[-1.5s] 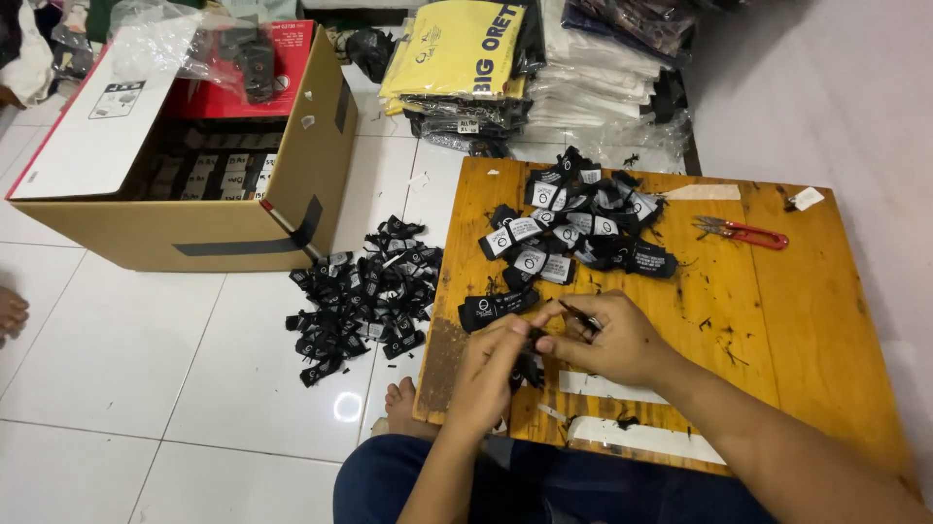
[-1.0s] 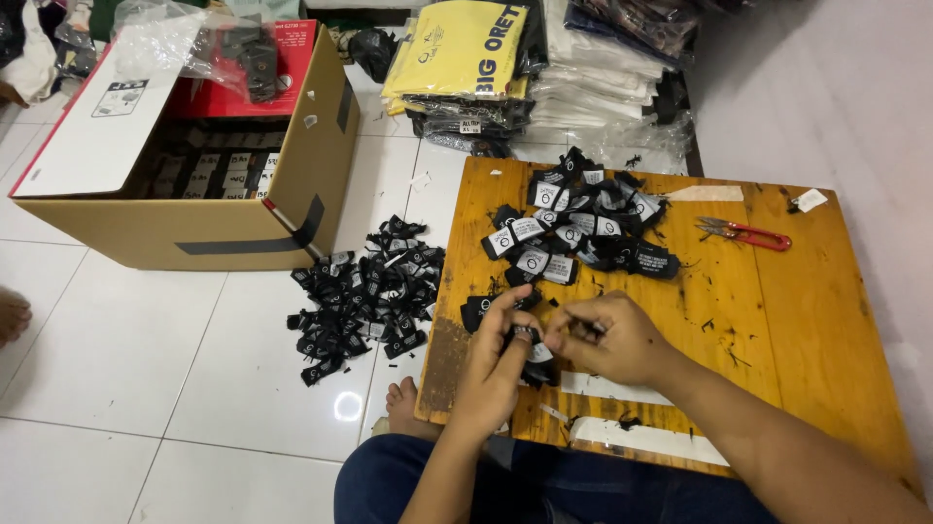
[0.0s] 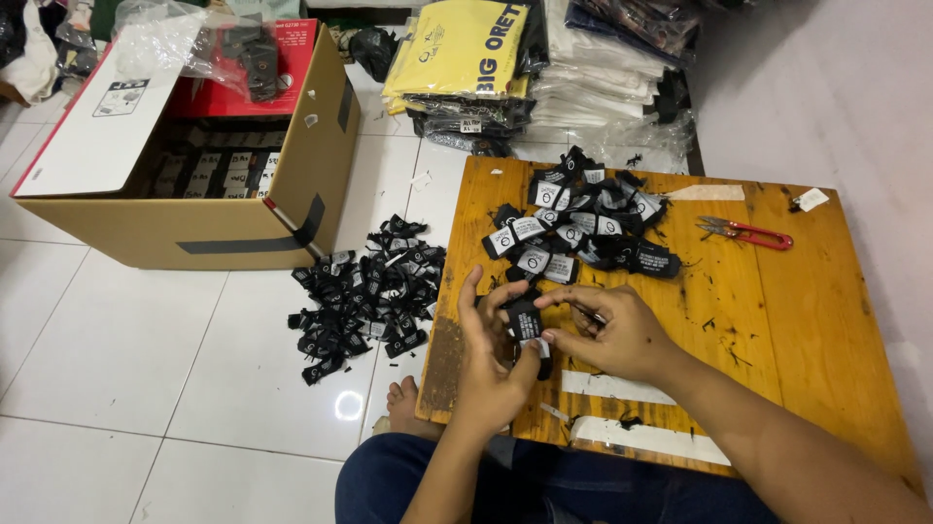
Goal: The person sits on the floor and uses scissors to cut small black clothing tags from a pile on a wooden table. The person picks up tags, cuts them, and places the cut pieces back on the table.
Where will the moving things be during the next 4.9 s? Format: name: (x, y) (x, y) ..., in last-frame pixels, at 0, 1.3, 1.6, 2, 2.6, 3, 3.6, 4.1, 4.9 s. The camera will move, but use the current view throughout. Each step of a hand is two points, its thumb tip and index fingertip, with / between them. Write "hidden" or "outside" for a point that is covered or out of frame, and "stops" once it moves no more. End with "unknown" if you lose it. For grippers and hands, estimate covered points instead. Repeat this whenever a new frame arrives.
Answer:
black thread snips: (589, 314) (593, 310) (593, 309) (598, 309) (596, 311) (593, 309) (614, 285) (580, 312) (572, 327)
bunch of black clothing tags: (529, 335) (543, 345) (545, 348) (544, 345) (546, 358) (542, 363) stops
left hand: (537, 342)/(480, 265) (547, 343)/(520, 310) (545, 337)/(528, 320) (541, 330)/(537, 324) (550, 336)/(548, 336) (553, 340)/(561, 330) (550, 338)/(559, 336) (542, 332)/(553, 323) (548, 336)/(549, 327)
right hand: (544, 336)/(536, 307) (546, 329)/(548, 314) (546, 325)/(549, 318) (549, 322)/(548, 312) (552, 329)/(550, 320) (553, 323)/(547, 322) (575, 296)/(582, 311) (579, 281)/(573, 344) (563, 303)/(591, 356)

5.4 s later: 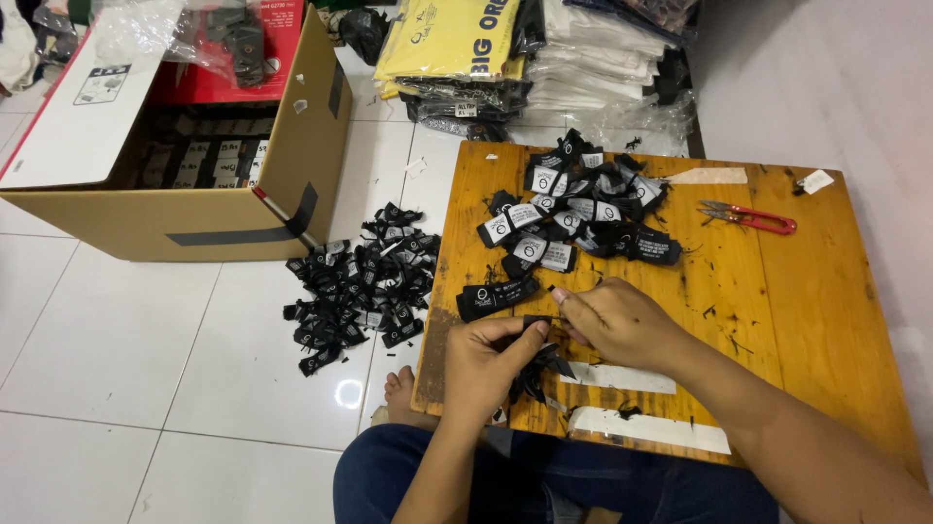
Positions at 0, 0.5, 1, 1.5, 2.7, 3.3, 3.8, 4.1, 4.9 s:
black thread snips: (569, 319) (569, 319) (569, 320) (570, 321) (568, 327) (569, 327) (569, 330) (568, 328) (594, 320)
bunch of black clothing tags: (536, 360) (537, 360) (537, 361) (537, 361) (541, 367) (541, 367) (543, 368) (542, 367) (533, 336)
left hand: (544, 329)/(545, 318) (547, 330)/(547, 322) (548, 332)/(548, 321) (548, 332)/(549, 323) (556, 336)/(556, 328) (556, 335)/(558, 330) (561, 338)/(560, 337) (558, 335)/(557, 332) (529, 321)/(526, 287)
right hand: (557, 292)/(587, 347) (557, 292)/(589, 347) (556, 290)/(593, 345) (561, 295)/(593, 350) (557, 296)/(597, 350) (556, 299)/(591, 355) (555, 298)/(596, 350) (562, 298)/(591, 354) (550, 351)/(549, 340)

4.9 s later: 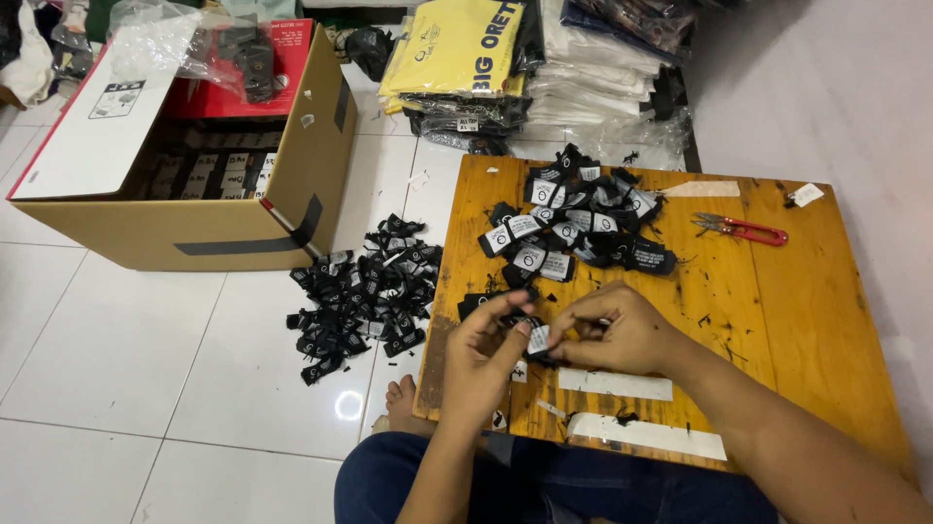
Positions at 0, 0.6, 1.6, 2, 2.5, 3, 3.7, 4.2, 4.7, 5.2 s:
black thread snips: (590, 326) (591, 298) (593, 303) (589, 306) (599, 291) (599, 283) (614, 270) (604, 281) (619, 271) (561, 316)
bunch of black clothing tags: (532, 342) (546, 339) (543, 356) (538, 367) (540, 365) (530, 355) (525, 352) (528, 353) (517, 347) (525, 354)
left hand: (528, 327)/(525, 294) (543, 336)/(511, 292) (555, 342)/(555, 338) (555, 346)/(551, 368) (554, 336)/(566, 361) (545, 330)/(550, 322) (542, 325)/(544, 320) (543, 328)/(544, 320) (529, 320)/(530, 313) (539, 325)/(541, 319)
right hand: (549, 356)/(547, 346) (554, 330)/(560, 319) (551, 329)/(554, 324) (548, 333)/(546, 329) (557, 306)/(554, 308) (564, 291)/(561, 289) (593, 277)/(585, 289) (554, 296)/(555, 286) (570, 276)/(565, 271) (562, 290)/(572, 350)

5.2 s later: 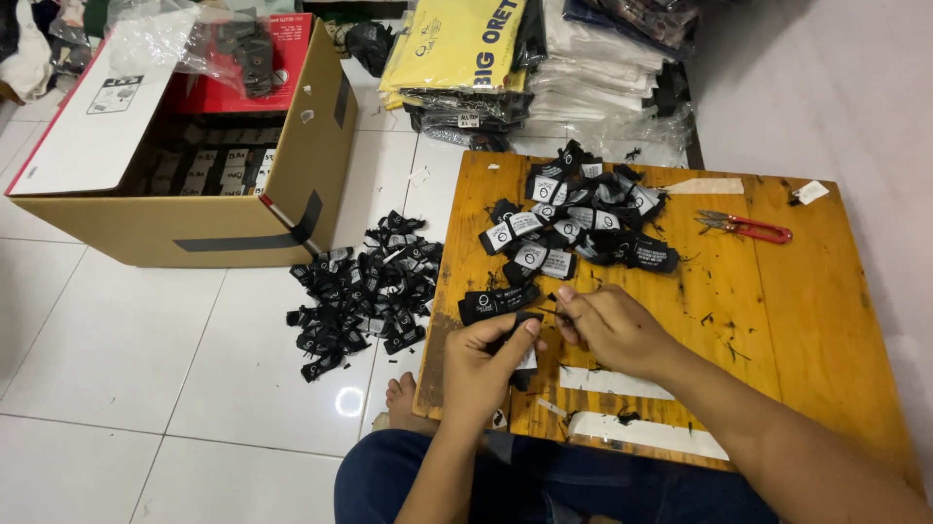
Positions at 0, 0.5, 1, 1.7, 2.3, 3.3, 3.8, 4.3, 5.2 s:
left hand: (539, 323)/(542, 317) (545, 327)/(548, 321) (545, 327)/(549, 328) (548, 329)/(550, 326) (549, 331)/(552, 326) (558, 333)/(561, 329) (556, 333)/(561, 332) (557, 333)/(561, 332) (543, 324)/(545, 319)

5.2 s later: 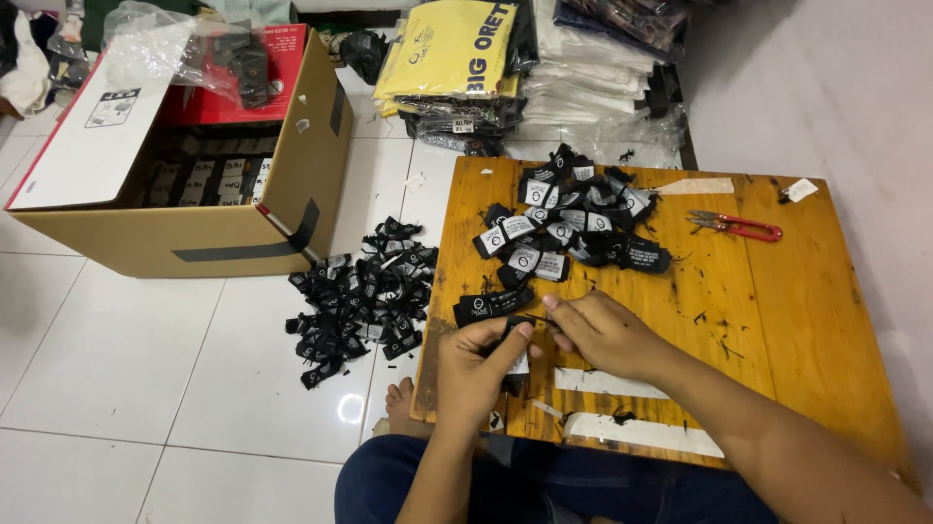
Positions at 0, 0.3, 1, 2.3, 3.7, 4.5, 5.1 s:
black thread snips: (553, 325) (552, 325) (580, 316) (585, 304) (603, 278) (611, 272) (546, 321)
bunch of black clothing tags: (516, 357) (517, 357) (518, 351) (539, 362) (542, 370) (546, 372) (521, 360)
left hand: (536, 326)/(538, 322) (536, 327)/(538, 322) (503, 313)/(531, 311) (547, 341)/(550, 357) (551, 343)/(548, 368) (554, 346)/(567, 354) (526, 331)/(535, 325)
right hand: (547, 292)/(568, 361) (546, 292)/(572, 357) (534, 338)/(532, 325) (545, 327)/(545, 324) (566, 285)/(561, 294) (571, 279)/(574, 295) (549, 307)/(563, 353)

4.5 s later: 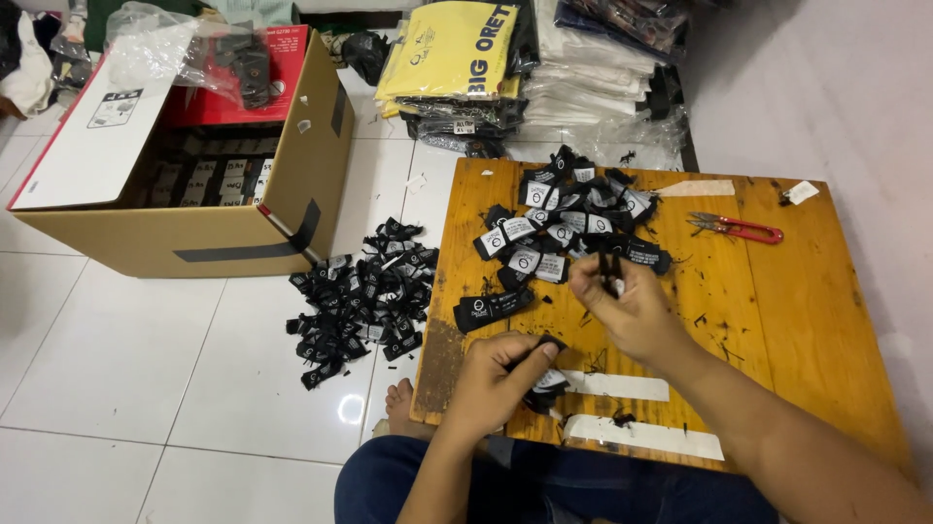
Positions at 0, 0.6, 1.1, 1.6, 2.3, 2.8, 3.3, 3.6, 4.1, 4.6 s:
black thread snips: (611, 274) (545, 323) (544, 328) (544, 327) (546, 330) (549, 333) (550, 334) stops
bunch of black clothing tags: (545, 374) (521, 362) (524, 365) (524, 365) (526, 366) (531, 369) stops
left hand: (554, 348)/(567, 355) (526, 332)/(535, 326) (532, 335)/(530, 367) (532, 334)/(522, 373) (533, 337)/(536, 365) (539, 337)/(512, 381) (541, 340)/(517, 381) (541, 340)/(527, 380) stops
right hand: (570, 281)/(574, 297) (549, 309)/(563, 355) (543, 314)/(572, 357) (542, 315)/(577, 355) (545, 316)/(577, 359) (541, 316)/(575, 361) (542, 320)/(584, 355) (546, 313)/(572, 361) stops

